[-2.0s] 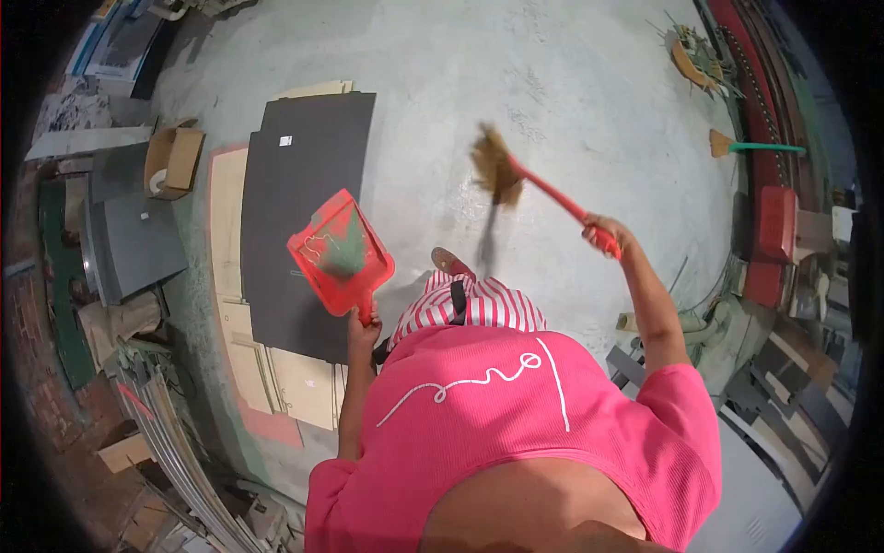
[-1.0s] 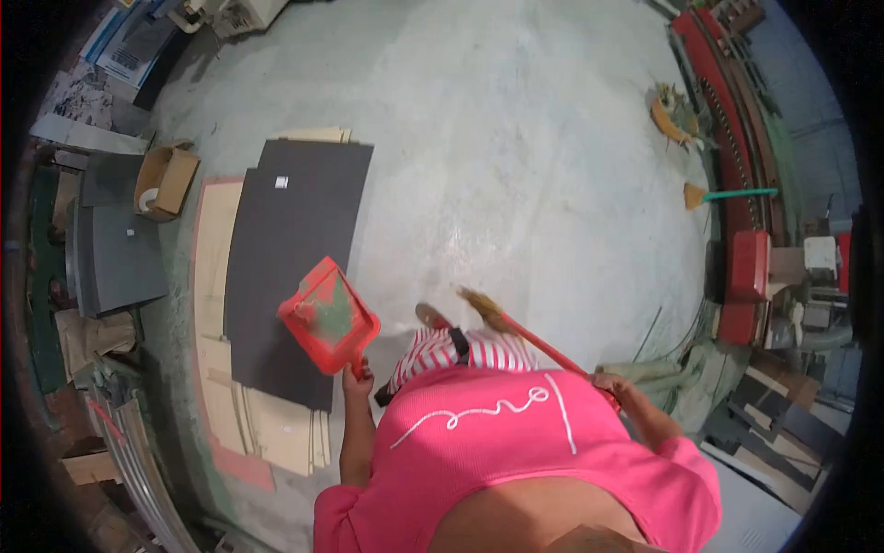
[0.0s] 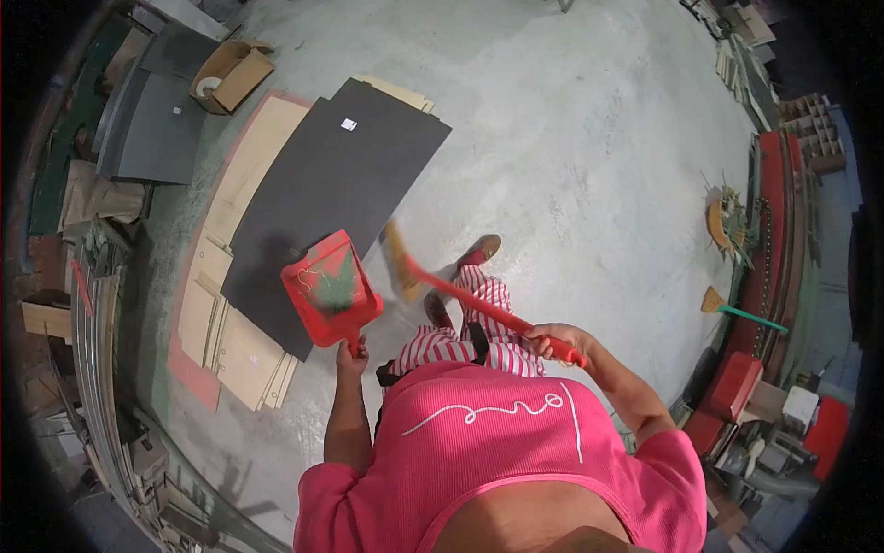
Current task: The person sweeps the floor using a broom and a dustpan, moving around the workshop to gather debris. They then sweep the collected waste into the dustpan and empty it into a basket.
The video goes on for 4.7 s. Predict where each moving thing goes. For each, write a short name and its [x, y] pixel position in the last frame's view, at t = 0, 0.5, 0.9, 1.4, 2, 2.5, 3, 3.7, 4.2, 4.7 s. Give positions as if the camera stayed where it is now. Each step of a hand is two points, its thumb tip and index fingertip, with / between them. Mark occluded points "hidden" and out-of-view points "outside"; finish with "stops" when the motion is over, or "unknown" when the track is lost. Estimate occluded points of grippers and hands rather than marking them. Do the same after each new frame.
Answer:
red-handled straw broom: [463, 296] [500, 152] [568, 102] [565, 166] [594, 83] outside [554, 47] outside outside [571, 14]
red plastic dustpan: [333, 292] [361, 233] [393, 172] [418, 150] [402, 132] [371, 100] [372, 67] [367, 79] [392, 79] [395, 17]
left hand: [343, 337]/[355, 334] [373, 280]/[385, 278] [403, 221]/[415, 219] [419, 192]/[432, 191] [409, 169]/[421, 168] [387, 130]/[397, 130] [382, 92]/[393, 92] [390, 100]/[398, 99] [429, 86]/[434, 90] [415, 31]/[421, 33]
right hand: [529, 333]/[525, 337] [546, 183]/[546, 187] [578, 148]/[581, 150] [614, 210]/[613, 215] [625, 123]/[628, 129] [450, 3]/[453, 6] [585, 67]/[591, 70] outside outside [595, 28]/[599, 28]

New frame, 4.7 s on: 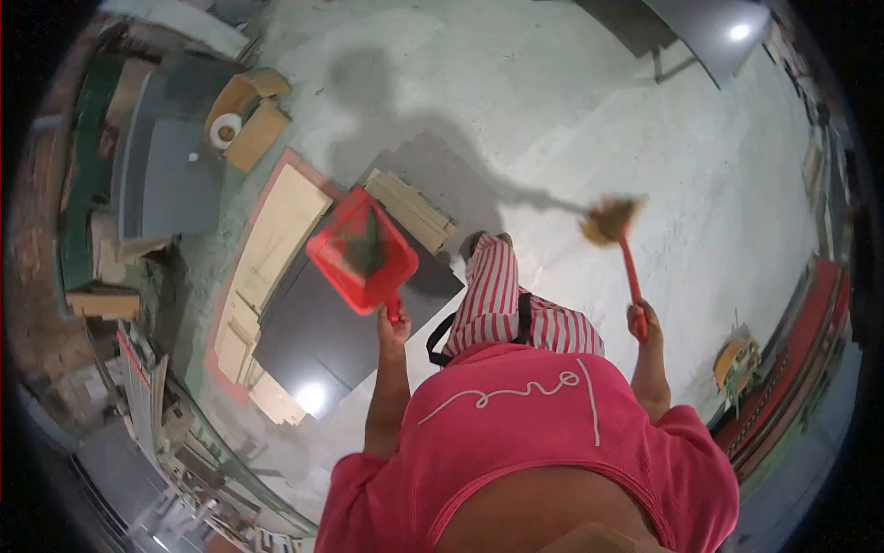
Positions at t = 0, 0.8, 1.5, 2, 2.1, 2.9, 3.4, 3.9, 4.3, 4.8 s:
red-handled straw broom: [624, 250] [451, 127] [383, 34] [585, 76] [580, 57] outside [638, 38] outside outside [689, 135]
red plastic dustpan: [363, 254] [356, 254] [282, 178] [290, 103] [296, 97] [337, 8] outside outside outside outside
left hand: [383, 304]/[393, 298] [382, 290]/[392, 284] [301, 207]/[310, 200] [295, 139]/[307, 136] [298, 132]/[311, 129] [334, 33]/[345, 34] outside/[370, 0] outside outside outside
right hand: [639, 297]/[641, 306] [540, 179]/[543, 187] [426, 55]/[438, 58] [581, 97]/[585, 103] [571, 87]/[577, 91] outside [627, 64]/[626, 68] [557, 9]/[556, 15] outside [671, 170]/[666, 171]

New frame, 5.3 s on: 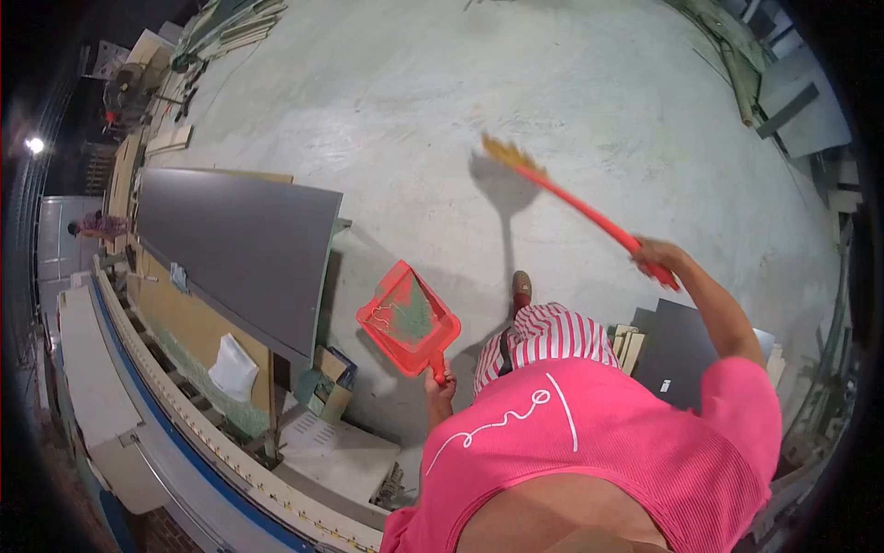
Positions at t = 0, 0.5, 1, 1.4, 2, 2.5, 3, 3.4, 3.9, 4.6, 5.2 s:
red-handled straw broom: [566, 198] [669, 376] [569, 193] [583, 140] [664, 299] [602, 65] [668, 98] [712, 177] [645, 54] [729, 94] [694, 86]
red plastic dustpan: [409, 321] [413, 304] [404, 320] [416, 292] [469, 148] [479, 107] [471, 97] [502, 80] [530, 62] [561, 49] [563, 59]
left hand: [429, 366]/[439, 360] [428, 350]/[439, 343] [426, 364]/[438, 356] [429, 337]/[440, 333] [462, 194]/[474, 194] [471, 144]/[483, 147] [471, 130]/[481, 131] [494, 110]/[504, 115] [528, 90]/[539, 93] [567, 74]/[576, 76] [572, 84]/[581, 87]
right hand: [635, 260]/[633, 253] [659, 383]/[667, 383] [623, 191]/[625, 192] [642, 204]/[637, 192] [666, 311]/[665, 315] [607, 89]/[612, 96] [670, 136]/[672, 140] [703, 177]/[704, 181] [634, 72]/[637, 74] [737, 123]/[736, 124] [677, 97]/[677, 99]

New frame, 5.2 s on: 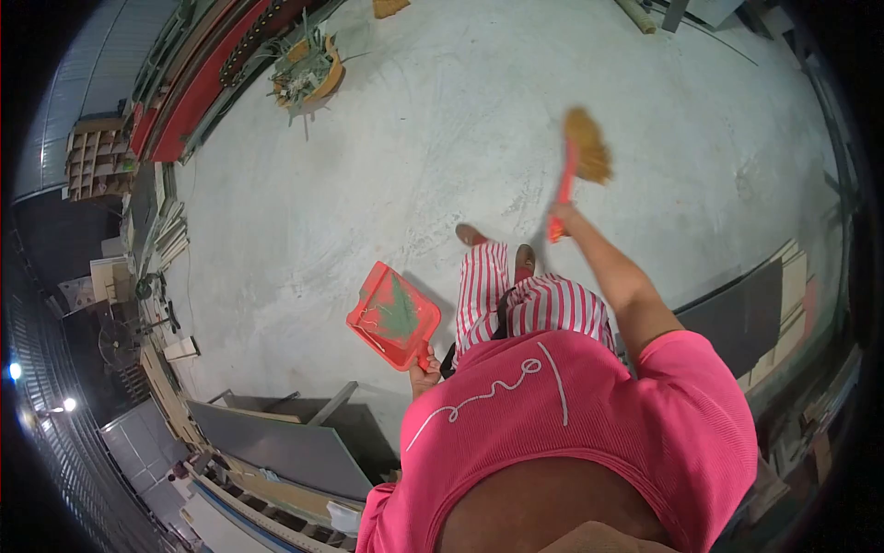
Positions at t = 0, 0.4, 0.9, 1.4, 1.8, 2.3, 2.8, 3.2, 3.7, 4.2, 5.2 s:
red-handled straw broom: [570, 166] [432, 129] [572, 82] [577, 71] [415, 40] [467, 12] [619, 0] outside outside outside [343, 29]
red plastic dustpan: [395, 318] [390, 268] [359, 175] [346, 146] [347, 154] [351, 140] [354, 83] [353, 46] [370, 69] [369, 102] [359, 123]
left hand: [415, 354]/[425, 346] [409, 306]/[418, 298] [376, 210]/[386, 201] [358, 182]/[371, 173] [361, 185]/[373, 179] [368, 167]/[379, 159] [372, 104]/[382, 98] [378, 60]/[388, 56] [402, 77]/[409, 70] [401, 107]/[407, 97] [391, 125]/[396, 114]
right hand: [550, 209]/[551, 212] [477, 162]/[473, 165] [593, 138]/[596, 132] [566, 82]/[570, 85] [432, 68]/[435, 66] [512, 35]/[514, 39] outside outside outside outside [367, 19]/[373, 17]

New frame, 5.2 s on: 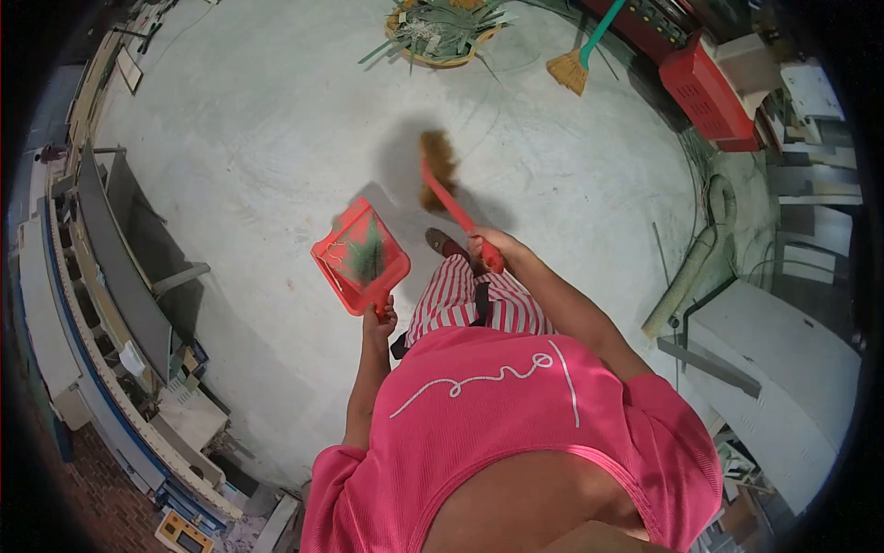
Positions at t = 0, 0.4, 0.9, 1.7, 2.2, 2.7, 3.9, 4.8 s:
red-handled straw broom: [447, 199] [452, 165] [554, 124] [337, 78] [346, 195] [451, 312] [429, 243] [321, 297]
red plastic dustpan: [360, 259] [347, 262] [338, 266] [353, 250] [423, 337] [500, 374] [491, 367] [490, 367]
left hand: [373, 301]/[387, 295] [366, 298]/[377, 292] [363, 298]/[373, 289] [399, 271]/[400, 255] [464, 329]/[458, 318] [529, 355]/[521, 346] [528, 349]/[520, 341] [520, 346]/[512, 338]
right hand: [470, 231]/[474, 237] [497, 224]/[494, 215] [560, 138]/[562, 143] [363, 77]/[370, 75] [408, 159]/[404, 160] [464, 267]/[468, 267] [473, 167]/[462, 166] [337, 254]/[340, 252]

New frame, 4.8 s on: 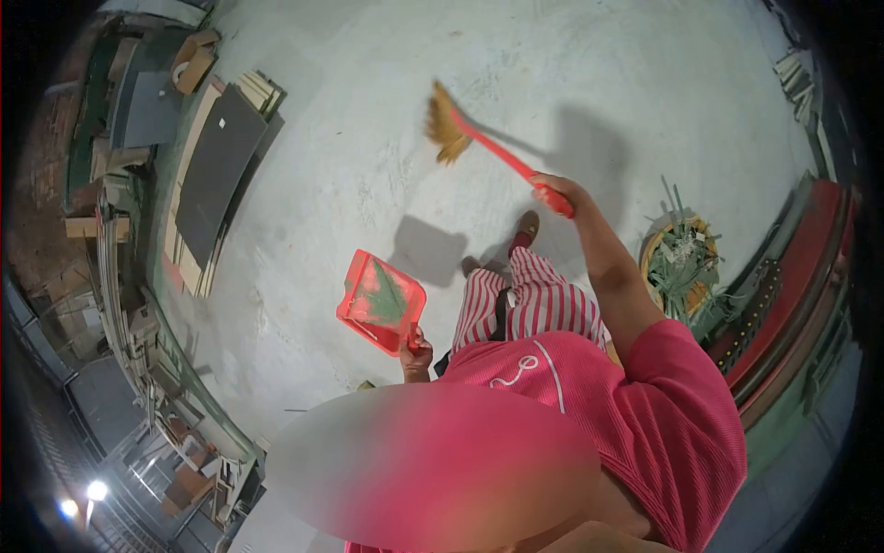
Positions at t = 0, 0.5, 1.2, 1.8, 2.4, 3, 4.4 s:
red-handled straw broom: [486, 142] [663, 158] [406, 93] outside [583, 9] outside outside
red plastic dustpan: [381, 303] [396, 206] [331, 160] [315, 108] [359, 30] outside outside
left hand: [405, 335]/[412, 326] [418, 256]/[427, 246] [353, 186]/[360, 177] [326, 138]/[338, 130] [354, 61]/[369, 58] outside outside
right hand: [536, 180]/[536, 181] [679, 207]/[678, 213] [472, 111]/[468, 120] [511, 27]/[515, 34] [593, 45]/[594, 50] outside outside

